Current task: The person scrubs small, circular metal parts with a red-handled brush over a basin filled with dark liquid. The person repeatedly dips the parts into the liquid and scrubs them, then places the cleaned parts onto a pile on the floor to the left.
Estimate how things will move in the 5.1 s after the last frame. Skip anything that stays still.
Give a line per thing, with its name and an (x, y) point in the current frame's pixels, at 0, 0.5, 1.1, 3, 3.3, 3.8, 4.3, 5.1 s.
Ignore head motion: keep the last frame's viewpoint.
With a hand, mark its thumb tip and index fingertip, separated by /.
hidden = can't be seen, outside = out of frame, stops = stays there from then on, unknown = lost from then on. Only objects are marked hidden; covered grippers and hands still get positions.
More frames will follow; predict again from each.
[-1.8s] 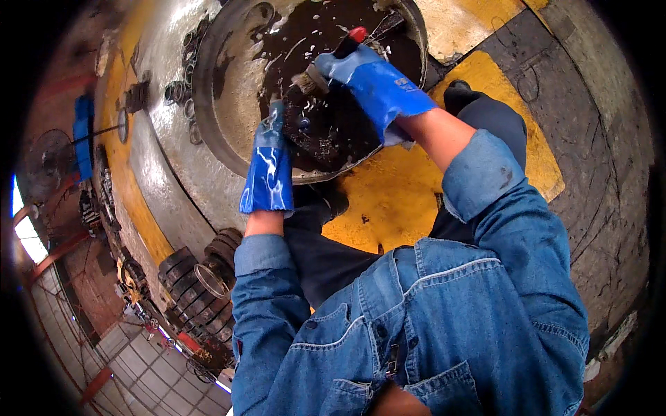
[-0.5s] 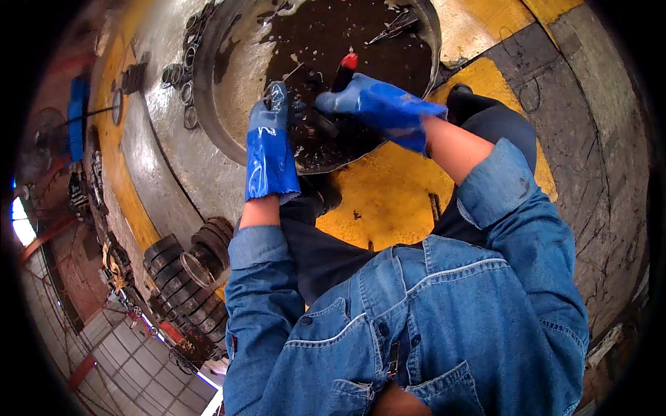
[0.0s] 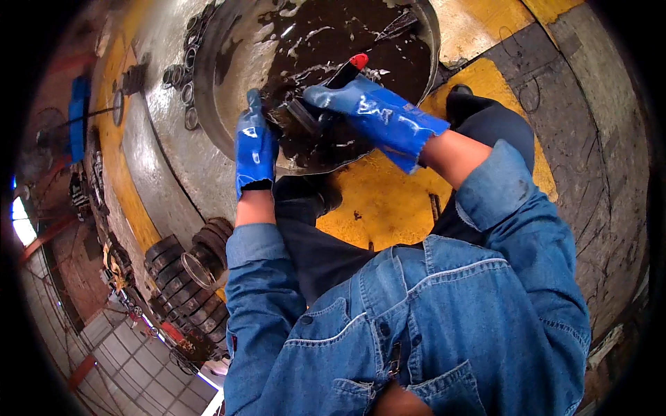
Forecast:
red-tipped black brush: (324, 94) (335, 96) (344, 89) (358, 72) (330, 60) (334, 66) (326, 71) (325, 113)
square metal plate with ring collar: (292, 118) (295, 114) (311, 119) (310, 118) (312, 116) (308, 116) (306, 122) (303, 122)
left hand: (265, 103)/(262, 94) (259, 84)/(275, 101) (294, 73)/(292, 87) (294, 98)/(298, 109) (302, 107)/(302, 109) (304, 112)/(305, 109) (282, 100)/(296, 112) (286, 90)/(292, 105)
right hand: (317, 96)/(321, 109) (318, 101)/(314, 100) (329, 98)/(332, 104) (348, 86)/(351, 92) (324, 61)/(315, 65) (321, 68)/(320, 75) (314, 74)/(306, 81) (323, 108)/(309, 96)

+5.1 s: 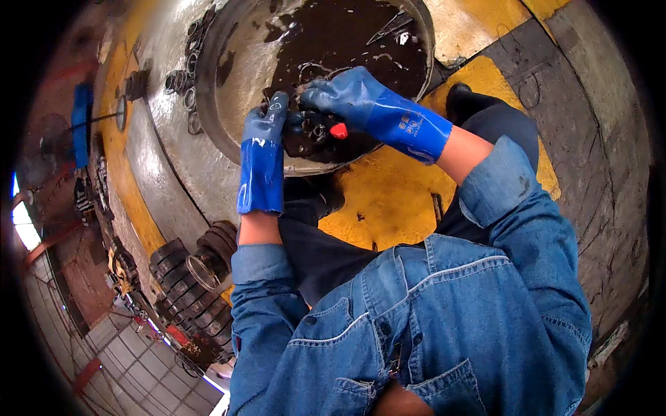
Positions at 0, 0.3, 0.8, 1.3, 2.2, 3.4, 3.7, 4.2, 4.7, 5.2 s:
red-tipped black brush: (324, 115) (332, 100) (353, 65) (355, 61) (353, 63) (361, 51) (350, 59) (337, 84) (334, 86) (311, 98)
square metal plate with ring collar: (303, 125) (304, 115) (303, 117) (314, 120) (300, 107) (304, 112) (326, 118) (307, 97) (303, 107) (303, 116)
left hand: (285, 94)/(291, 108) (290, 93)/(285, 104) (280, 101)/(286, 105) (283, 120)/(294, 110) (317, 132)/(315, 113) (317, 135)/(312, 124) (310, 129)/(311, 121) (290, 121)/(275, 108) (276, 114)/(288, 111) (297, 127)/(275, 114)
right hand: (322, 110)/(308, 99) (321, 109)/(325, 115) (332, 65)/(340, 70) (354, 56)/(338, 57) (326, 67)/(334, 77) (342, 45)/(354, 55) (333, 56)/(339, 64) (322, 86)/(335, 93) (322, 89)/(333, 93) (300, 102)/(304, 107)

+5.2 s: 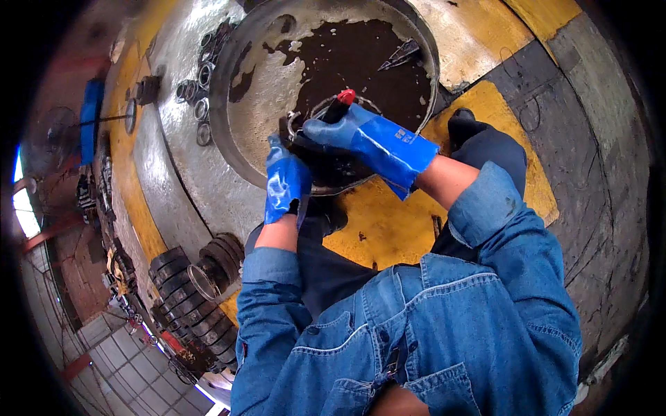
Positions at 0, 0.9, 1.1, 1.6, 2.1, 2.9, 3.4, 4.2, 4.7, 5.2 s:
red-tipped black brush: (321, 123) (326, 109) (336, 84) (371, 98) (317, 112) (388, 113) (402, 104) (399, 105) (396, 105) (386, 106)
square metal plate with ring collar: (311, 137) (319, 136) (323, 135) (303, 129) (297, 129) (311, 144) (320, 153) (311, 162) (318, 154) (319, 150)
left hand: (305, 148)/(284, 133) (284, 128)/(283, 127) (275, 121)/(297, 122) (252, 132)/(275, 124) (270, 134)/(280, 122) (266, 133)/(288, 135) (294, 147)/(302, 142) (285, 139)/(297, 145) (285, 135)/(295, 154) (284, 134)/(292, 156)
right hand: (311, 126)/(314, 130) (310, 114)/(313, 117) (322, 89)/(328, 100) (364, 98)/(359, 100) (306, 118)/(305, 119) (371, 109)/(373, 103) (385, 103)/(386, 96) (385, 103)/(385, 96) (378, 104)/(381, 96) (375, 107)/(378, 101)

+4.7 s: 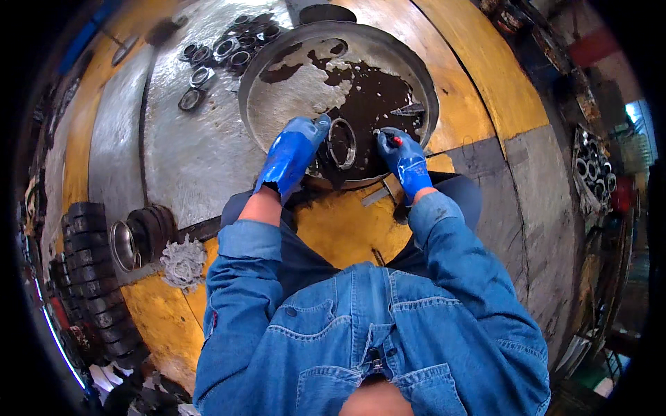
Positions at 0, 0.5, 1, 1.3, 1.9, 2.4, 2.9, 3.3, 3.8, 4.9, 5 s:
red-tipped black brush: (393, 140) (386, 139) (381, 138) (381, 137) (381, 138) (380, 137) (381, 137) (381, 137) (381, 137) (389, 143) (382, 140)
left hand: (328, 117)/(313, 139) (324, 117)/(309, 140) (319, 115)/(305, 139) (313, 115)/(300, 138) (314, 115)/(301, 140) (315, 115)/(303, 139) (318, 114)/(303, 140) (317, 115)/(300, 140) (315, 115)/(301, 140) (296, 93)/(290, 94) (337, 134)/(326, 135)

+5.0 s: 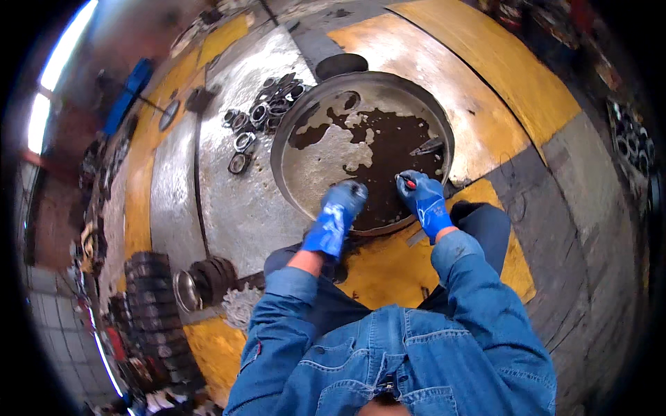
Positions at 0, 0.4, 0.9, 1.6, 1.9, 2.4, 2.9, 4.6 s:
red-tipped black brush: (408, 183) (411, 184) (375, 211) (362, 225) (368, 214) (380, 160) (383, 155) (378, 218)
square metal plate with ring collar: (429, 147) (429, 147) (429, 147) (436, 134) (414, 132) (348, 180) (355, 196) (359, 190)
left hand: (365, 185)/(358, 186) (369, 197)/(360, 201) (382, 162)/(371, 156) (422, 146)/(411, 137) (404, 119)/(394, 118) (320, 170)/(325, 171) (326, 185)/(333, 187) (334, 174)/(338, 185)
right hand: (404, 179)/(407, 176) (399, 181)/(401, 176) (387, 213)/(384, 206) (369, 213)/(370, 207) (384, 216)/(384, 209) (375, 170)/(379, 169) (367, 167)/(359, 167) (375, 217)/(373, 213)

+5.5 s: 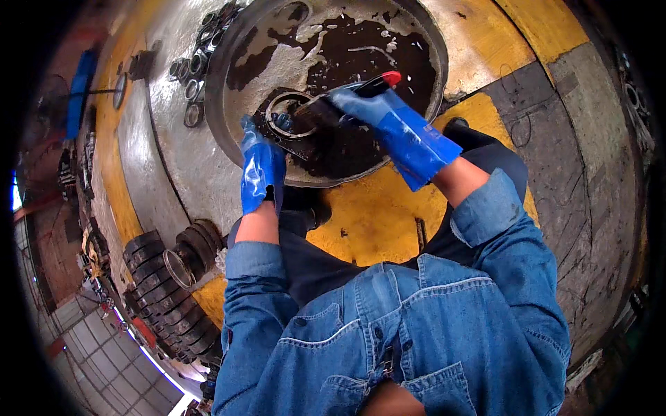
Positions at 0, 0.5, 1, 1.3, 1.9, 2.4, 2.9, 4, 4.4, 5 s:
red-tipped black brush: (343, 102) (338, 121) (341, 115) (336, 115) (329, 127) (344, 105) (330, 109) (328, 98) (349, 91) (339, 121)
square metal plate with ring collar: (291, 116) (307, 124) (320, 125) (318, 124) (323, 120) (324, 119) (315, 131) (300, 132) (317, 129) (316, 146)
left hand: (245, 119)/(265, 110) (270, 104)/(290, 113) (286, 107)/(302, 122) (287, 103)/(298, 123) (295, 97)/(300, 121) (298, 94)/(299, 114) (309, 97)/(313, 87) (289, 111)/(292, 103) (295, 112)/(294, 104) (306, 123)/(317, 116)
right hand: (329, 103)/(326, 103) (325, 116)/(320, 108) (330, 123)/(327, 125) (329, 124)/(324, 125) (336, 124)/(329, 114) (333, 115)/(329, 122) (328, 123)/(338, 117) (332, 124)/(334, 110) (336, 103)/(338, 100) (334, 139)/(334, 133)

